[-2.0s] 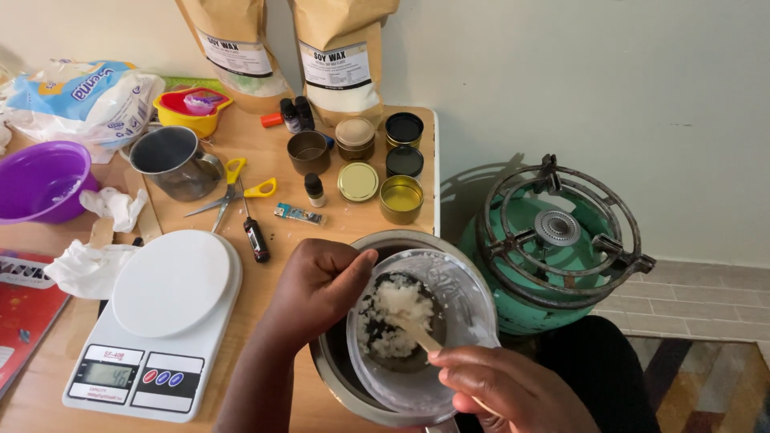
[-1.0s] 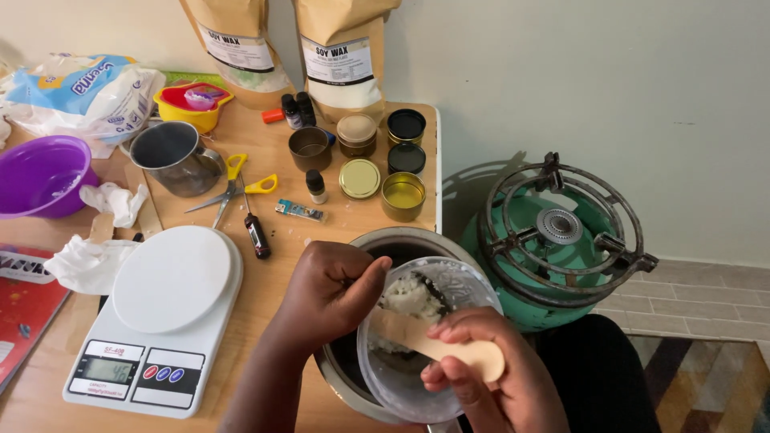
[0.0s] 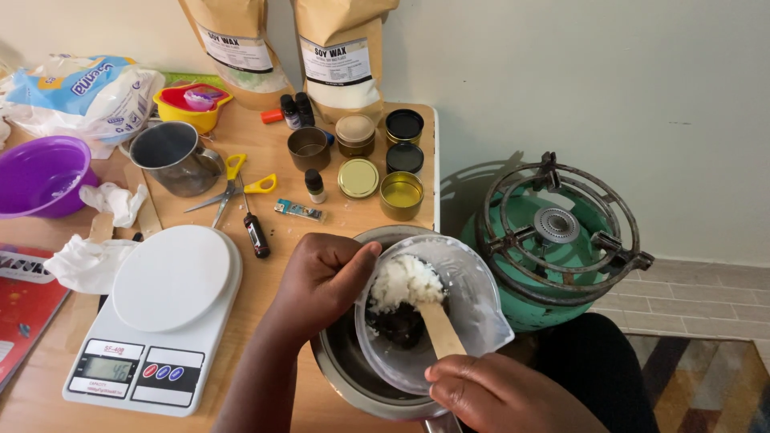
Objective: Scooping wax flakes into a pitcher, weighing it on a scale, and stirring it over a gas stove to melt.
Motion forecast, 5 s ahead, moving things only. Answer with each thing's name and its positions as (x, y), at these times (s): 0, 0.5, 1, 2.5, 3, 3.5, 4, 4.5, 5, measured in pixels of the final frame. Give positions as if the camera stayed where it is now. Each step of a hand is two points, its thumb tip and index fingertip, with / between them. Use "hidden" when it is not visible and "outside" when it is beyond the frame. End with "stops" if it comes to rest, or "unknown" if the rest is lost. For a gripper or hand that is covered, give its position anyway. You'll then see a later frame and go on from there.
clear plastic measuring pitcher: (430, 314) (425, 316) (426, 320) (430, 317) (428, 319) (429, 329) (432, 325) (434, 329) (426, 334)
flat wooden stirring stick: (448, 345) (456, 338) (471, 306) (418, 333) (423, 377) (428, 341) (417, 341) (418, 340) (465, 324)
left hand: (377, 247)/(331, 278) (375, 245)/(330, 281) (379, 250)/(332, 283) (374, 248)/(331, 285) (373, 248)/(330, 284) (379, 254)/(333, 284) (380, 252)/(334, 285) (383, 255)/(337, 289) (380, 256)/(337, 294)
right hand: (444, 411)/(426, 373) (477, 413)/(451, 383) (502, 332)/(482, 324) (433, 419)/(416, 382) outside (441, 408)/(428, 389) (417, 425)/(410, 408) (440, 417)/(427, 387) (461, 343)/(492, 344)

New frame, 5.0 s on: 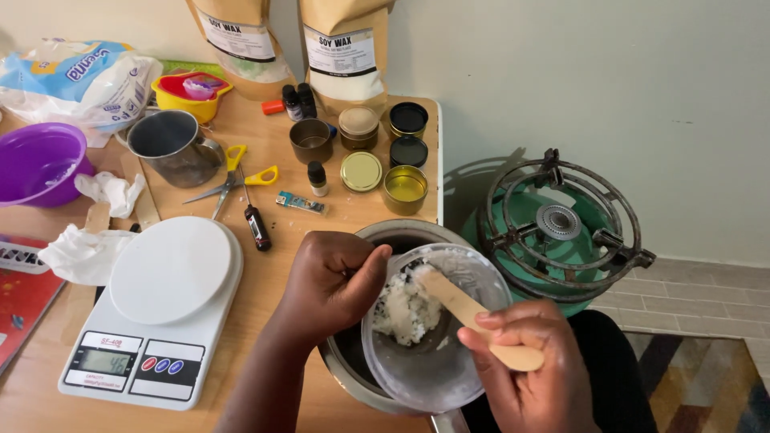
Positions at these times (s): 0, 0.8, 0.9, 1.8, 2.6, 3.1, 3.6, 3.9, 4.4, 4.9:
clear plastic measuring pitcher: (436, 327) (436, 325) (437, 323) (437, 326) (447, 312) (449, 318) (446, 316) (445, 316) (444, 334) (437, 319)
flat wooden stirring stick: (475, 318) (482, 365) (477, 364) (460, 346) (466, 337) (443, 349) (506, 353) (500, 308) (463, 328) (487, 366)
right hand: (470, 337)/(504, 338) (482, 382)/(465, 364) (471, 371)/(452, 359) (491, 338)/(464, 343) (453, 380)/(464, 375) (442, 422)/(458, 424) (522, 396)/(511, 373) (537, 322)/(511, 307) (489, 354)/(464, 346) (512, 397)/(498, 391)

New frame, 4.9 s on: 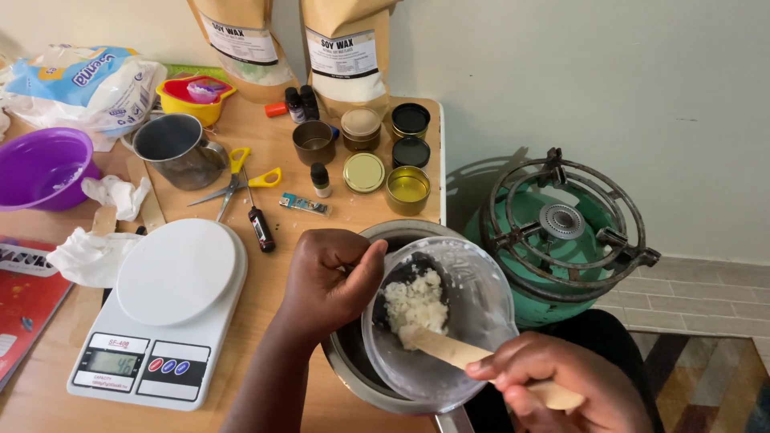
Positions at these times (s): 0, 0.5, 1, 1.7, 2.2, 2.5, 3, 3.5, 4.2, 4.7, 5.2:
flat wooden stirring stick: (487, 364) (498, 368) (496, 340) (478, 328) (480, 337) (503, 352) (488, 359) (438, 348) (501, 322) (479, 325) (514, 334)
right hand: (512, 395)/(499, 389) (534, 384)/(511, 377) (513, 343)/(495, 345) (503, 355)/(496, 352) (499, 358)/(488, 366) (523, 368)/(513, 378) (501, 378)/(490, 380) (458, 428)/(424, 375) (527, 361)/(507, 335) (487, 362)/(481, 350) (542, 315)/(506, 318)

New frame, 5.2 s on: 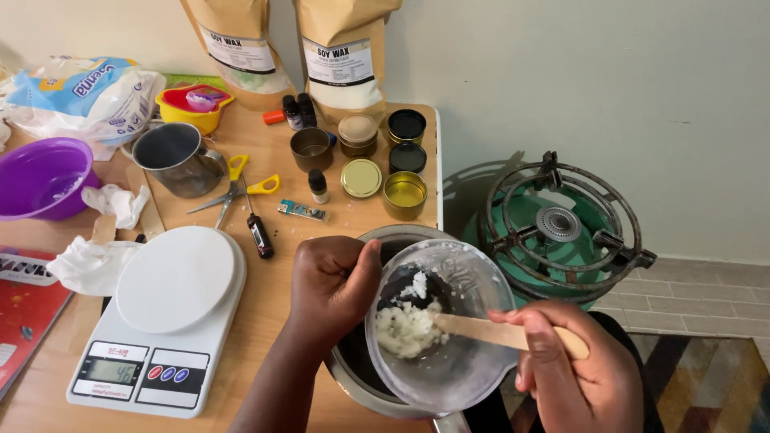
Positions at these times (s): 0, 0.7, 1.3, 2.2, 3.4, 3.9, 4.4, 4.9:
flat wooden stirring stick: (508, 336) (488, 333) (513, 339) (467, 358) (464, 364) (464, 372) (467, 354) (467, 362)
left hand: (376, 240)/(338, 284) (387, 251)/(342, 283) (385, 251)/(338, 282) (382, 250)/(340, 286) (390, 256)/(347, 292) (389, 255)/(342, 288) (387, 252)/(340, 283) (381, 249)/(336, 281)
right hand: (534, 316)/(500, 320) (537, 316)/(508, 326) (553, 364)/(520, 363) (484, 387)/(460, 385) (483, 379)/(476, 380) (473, 403)/(443, 381) (463, 412)/(449, 386) (470, 413)/(462, 404)

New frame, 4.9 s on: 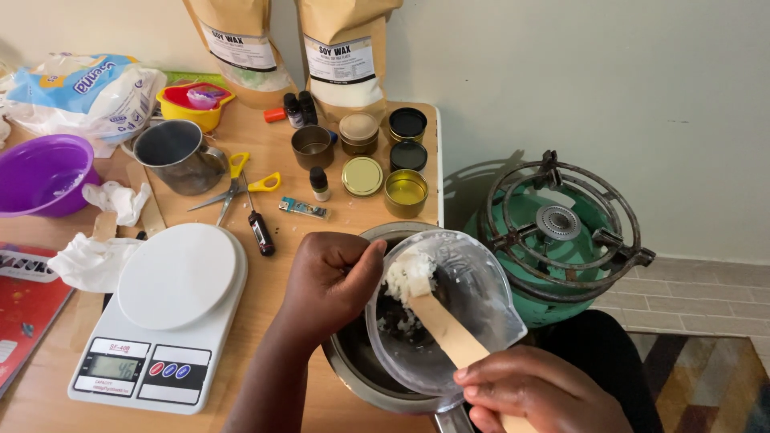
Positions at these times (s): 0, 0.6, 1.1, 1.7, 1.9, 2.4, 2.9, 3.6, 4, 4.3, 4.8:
clear plastic measuring pitcher: (442, 313) (441, 317) (439, 323) (440, 317) (441, 313) (444, 312) (448, 327) (440, 320) stops
flat wooden stirring stick: (469, 357) (470, 354) (461, 328) (498, 367) (502, 343) (486, 311) (466, 321) (494, 346) (522, 326) (482, 317) (488, 334)
left hand: (384, 245)/(338, 277) (384, 246)/(340, 280) (387, 249)/(342, 282) (382, 247)/(341, 282) (383, 246)/(342, 283) (391, 249)/(345, 282) (399, 256)/(354, 290) (387, 252)/(348, 288) (394, 256)/(352, 290) (393, 256)/(351, 292) (386, 254)/(349, 292)
right hand: (472, 408)/(464, 399) (484, 425)/(474, 396) (476, 362)/(461, 353) (518, 384)/(488, 368) (521, 358)/(491, 336) (501, 331)/(481, 313) (483, 354)/(466, 345) (503, 363)/(493, 364) (566, 338)/(546, 337) (505, 333)/(491, 341) (502, 350)/(492, 357)

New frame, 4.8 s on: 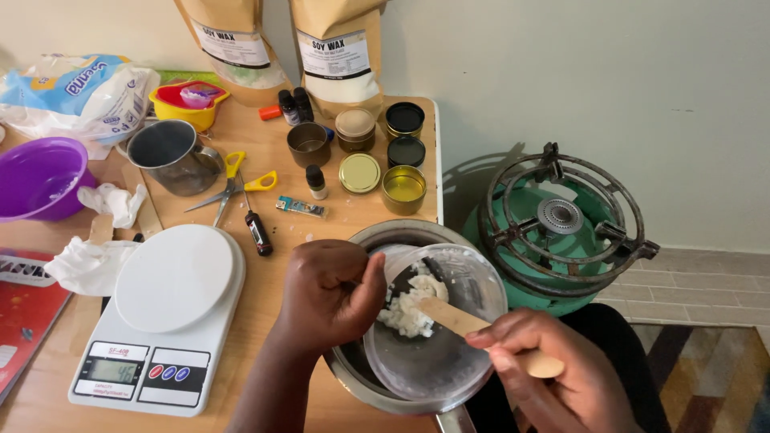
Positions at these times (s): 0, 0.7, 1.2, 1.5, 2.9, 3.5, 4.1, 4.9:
flat wooden stirring stick: (487, 336) (478, 323) (496, 343) (531, 360) (513, 351) (498, 343) (484, 313) (523, 332)
right hand: (501, 352)/(491, 359) (506, 344)/(492, 349) (521, 354)/(511, 362) (571, 394)/(553, 367) (551, 351)/(532, 368) (506, 337)/(493, 350) (508, 320)/(497, 318) (550, 350)/(539, 352)

